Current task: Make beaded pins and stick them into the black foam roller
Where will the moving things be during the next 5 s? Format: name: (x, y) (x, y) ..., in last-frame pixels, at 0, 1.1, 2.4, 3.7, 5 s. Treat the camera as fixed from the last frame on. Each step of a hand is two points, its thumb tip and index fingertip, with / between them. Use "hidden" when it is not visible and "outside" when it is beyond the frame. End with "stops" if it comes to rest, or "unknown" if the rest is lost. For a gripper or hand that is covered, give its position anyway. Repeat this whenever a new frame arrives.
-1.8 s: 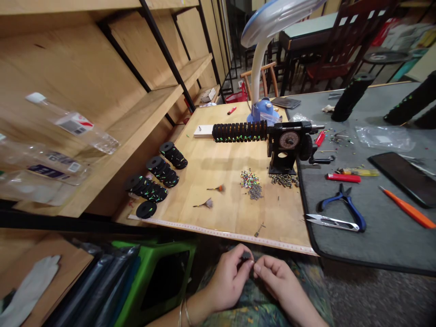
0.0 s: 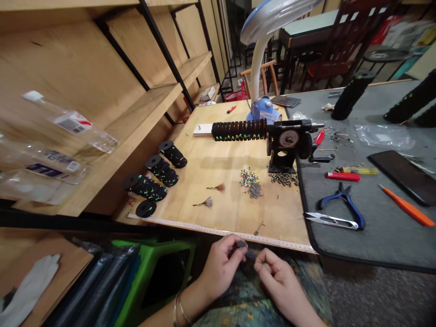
dark bead bundle with white stem: (241, 247) (240, 257) (242, 256) (244, 260) (238, 259)
left hand: (246, 247)/(247, 250) (252, 255)/(245, 261) (251, 259)/(246, 262) (250, 264)/(248, 268) (255, 261)/(254, 263)
right hand: (255, 264)/(259, 273) (254, 259)/(257, 267) (248, 268)/(254, 275) (255, 258)/(255, 260) (255, 254)/(255, 257)

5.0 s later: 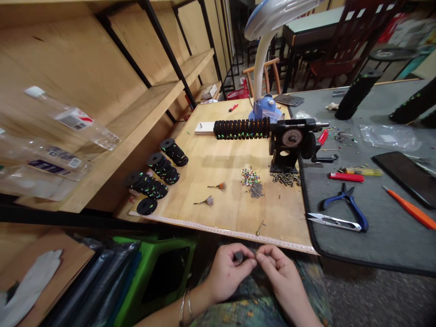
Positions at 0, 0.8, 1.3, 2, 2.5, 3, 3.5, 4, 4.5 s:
dark bead bundle with white stem: (239, 258) (224, 229) (237, 251) (239, 253) (216, 213) (204, 202) (195, 193) stops
grey bead bundle with dark stem: (206, 201) (206, 201) (206, 201) (206, 201) (206, 201) (208, 201) (236, 237) (247, 252) (246, 251)
left hand: (255, 261)/(254, 263) (236, 224)/(241, 226) (254, 258)/(252, 252) (253, 252)/(253, 262) (220, 213)/(221, 218) (200, 203)/(209, 195) (243, 243)/(240, 240) (258, 259)/(251, 259) (257, 258)/(251, 257)
right hand: (256, 254)/(256, 257) (261, 263)/(268, 275) (260, 257)/(264, 268) (259, 256)/(252, 236) unknown

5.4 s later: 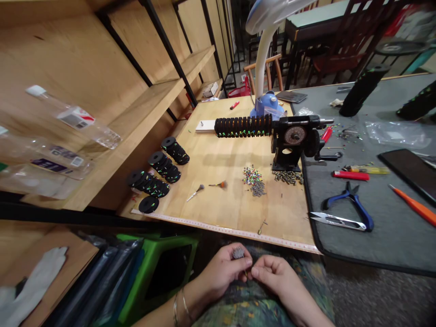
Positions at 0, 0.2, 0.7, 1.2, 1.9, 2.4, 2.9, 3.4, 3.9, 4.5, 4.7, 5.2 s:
grey bead bundle with dark stem: (239, 256) (241, 257) (242, 255) (241, 256) (241, 257) (242, 258) (241, 256) (235, 257) (189, 234) (197, 225) (213, 228) (218, 200)
left hand: (255, 260)/(249, 262) (257, 264)/(250, 262) (257, 265)/(252, 263) (257, 267)/(252, 264) (259, 267)/(250, 266) (258, 269)/(250, 266) (255, 266)/(251, 265) (247, 265)/(245, 268) (204, 248)/(207, 247) (221, 229)/(216, 233) (235, 233)/(231, 237) (217, 202)/(220, 201)
right hand: (250, 267)/(254, 278) (250, 271)/(256, 282) (249, 272)/(257, 282) (250, 267)/(256, 280) (253, 261)/(258, 273) (259, 253)/(256, 265) (260, 250)/(260, 264) (249, 261)/(254, 274) (259, 228)/(258, 234) (274, 220)/(266, 215) (255, 239)/(249, 218) (263, 223)/(263, 229)

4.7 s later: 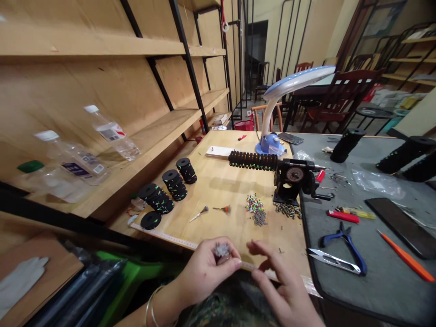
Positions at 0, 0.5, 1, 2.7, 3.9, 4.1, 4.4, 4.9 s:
grey bead bundle with dark stem: (221, 252) (221, 224) stops
silver thread snips: (334, 262) (334, 262) (334, 262) hidden (335, 271) (323, 258) (331, 261) (331, 261)
left hand: (241, 260)/(236, 264) (220, 227)/(223, 226) (288, 273)/(280, 266) (277, 287)/(275, 299) (277, 277)/(270, 282) (260, 265)/(255, 269) (246, 257)/(245, 261) unknown
right hand: (258, 269)/(254, 246) (266, 253)/(264, 261) (280, 259)/(275, 260) unknown

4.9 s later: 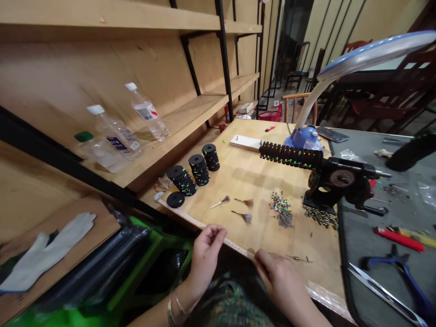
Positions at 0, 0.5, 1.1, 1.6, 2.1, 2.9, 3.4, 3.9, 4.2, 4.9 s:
right hand: (257, 258)/(257, 269) (250, 253)/(248, 261) (241, 245)/(240, 252) (240, 246)/(237, 249) (262, 256)/(261, 266) (283, 270)/(280, 281) (281, 270)/(284, 283) (285, 270)/(284, 274) (284, 266)/(286, 274) (279, 260)/(281, 271)

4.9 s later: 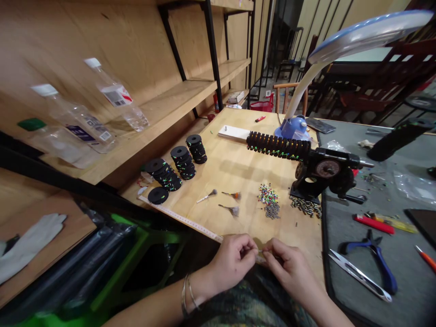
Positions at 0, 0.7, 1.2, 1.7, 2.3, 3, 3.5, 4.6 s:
thin line with small beads: hidden (277, 252) (271, 254) (273, 262) (278, 256) (295, 241) stops
left hand: (255, 251)/(256, 259) (255, 245)/(255, 255) (265, 260)/(272, 251) (275, 266)/(268, 263) (280, 268)/(275, 260) (279, 260)/(271, 259) (283, 269)/(277, 262) (281, 271)/(278, 263)
right hand: (265, 251)/(266, 262) (273, 250)/(269, 247) (274, 253)/(264, 242) (278, 258)/(288, 275) (276, 257)/(287, 275) (283, 249)/(292, 265) (280, 250)/(289, 269) (284, 255)/(296, 272)

